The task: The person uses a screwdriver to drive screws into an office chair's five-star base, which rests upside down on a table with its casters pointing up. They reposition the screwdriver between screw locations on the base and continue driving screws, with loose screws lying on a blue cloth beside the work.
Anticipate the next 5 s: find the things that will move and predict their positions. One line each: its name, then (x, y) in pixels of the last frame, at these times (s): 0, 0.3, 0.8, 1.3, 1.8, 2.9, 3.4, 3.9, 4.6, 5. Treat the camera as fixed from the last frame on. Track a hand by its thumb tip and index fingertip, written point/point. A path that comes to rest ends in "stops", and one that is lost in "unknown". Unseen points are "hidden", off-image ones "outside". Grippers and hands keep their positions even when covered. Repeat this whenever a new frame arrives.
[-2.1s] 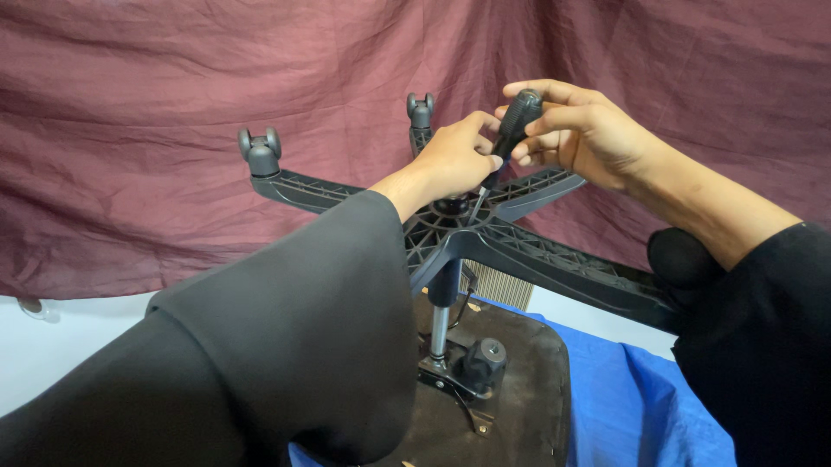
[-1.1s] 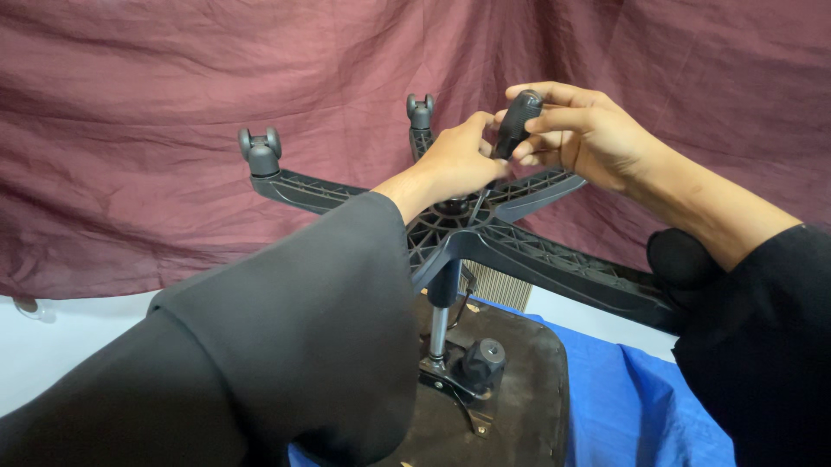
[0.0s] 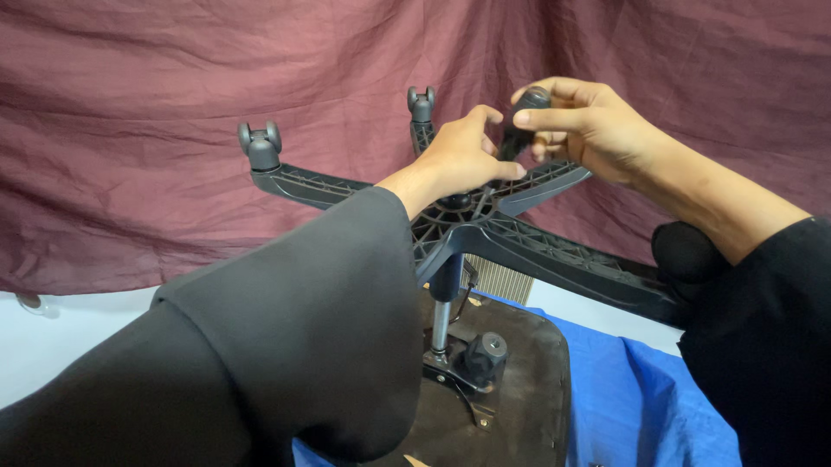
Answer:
black-handled screwdriver: (513, 141) (512, 135) (606, 109) (646, 142) (623, 144) (637, 140) (647, 141) (653, 141) (639, 139) (635, 142)
left hand: (517, 172)/(498, 120) (509, 153)/(501, 116) (598, 115)/(602, 88) (662, 156)/(638, 137) (643, 151)/(639, 148) (681, 158)/(656, 137) (660, 155)/(639, 148) (666, 159)/(622, 134) (666, 162)/(646, 157) (669, 153)/(651, 132)
right hand: (526, 117)/(513, 100) (529, 127)/(511, 93) (630, 51)/(622, 17) (660, 89)/(651, 66) (672, 52)/(618, 57) (687, 64)/(631, 84) (659, 87)/(633, 89) (727, 43)/(641, 57) (662, 90)/(633, 68) (681, 76)/(635, 79)

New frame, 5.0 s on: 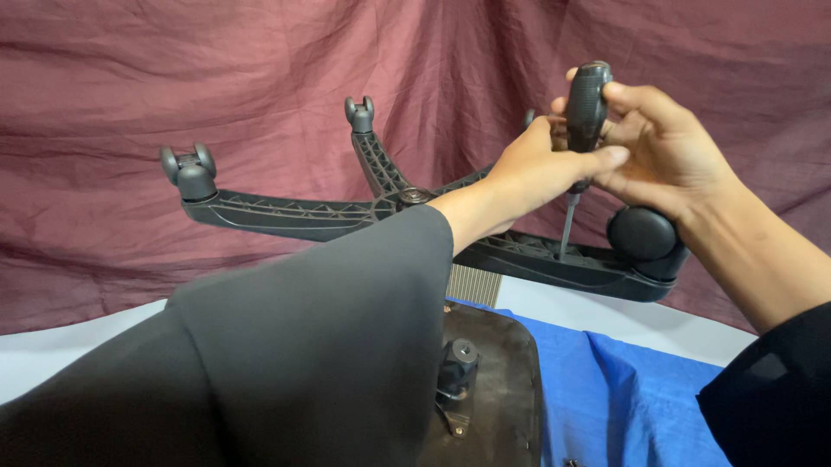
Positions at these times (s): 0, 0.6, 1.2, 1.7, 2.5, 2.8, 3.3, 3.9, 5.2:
black-handled screwdriver: (580, 147) (578, 146) (587, 144) (590, 143) (582, 151) (591, 148) (587, 147) (598, 148) (585, 149)
left hand: (611, 157)/(594, 136) (608, 159)/(577, 135) (607, 157)/(583, 131) (611, 145)/(569, 128) (593, 145)/(574, 130) (615, 151)/(581, 131) (597, 151)/(586, 137) (613, 147)/(583, 128) (586, 153)/(576, 130)
right hand: (618, 85)/(576, 87) (622, 98)/(589, 94) (614, 90)/(582, 87) (618, 85)/(585, 77) (632, 83)/(586, 95) (630, 88)/(592, 85) (643, 79)/(589, 83) (637, 77)/(592, 72) (611, 102)/(578, 93)

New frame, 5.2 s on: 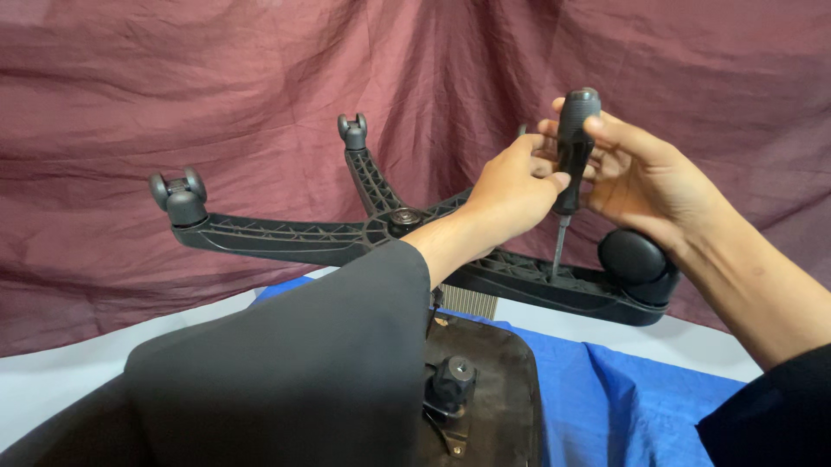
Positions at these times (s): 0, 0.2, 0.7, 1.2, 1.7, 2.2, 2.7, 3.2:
black-handled screwdriver: (570, 171) (563, 171) (565, 171) (557, 169) (556, 172) (546, 169) (555, 169) (555, 170)
left hand: (572, 174)/(562, 149) (582, 180)/(564, 158) (582, 178)/(562, 158) (574, 179)/(553, 155) (569, 177)/(542, 153) (565, 172)/(542, 155) (569, 171)/(560, 152) (576, 164)/(543, 147)
right hand: (593, 127)/(561, 116) (590, 120)/(553, 122) (590, 117)/(557, 125) (585, 117)/(553, 124) (589, 83)/(529, 105) (576, 109)/(533, 110) (580, 105)/(535, 103) (592, 98)/(538, 101)

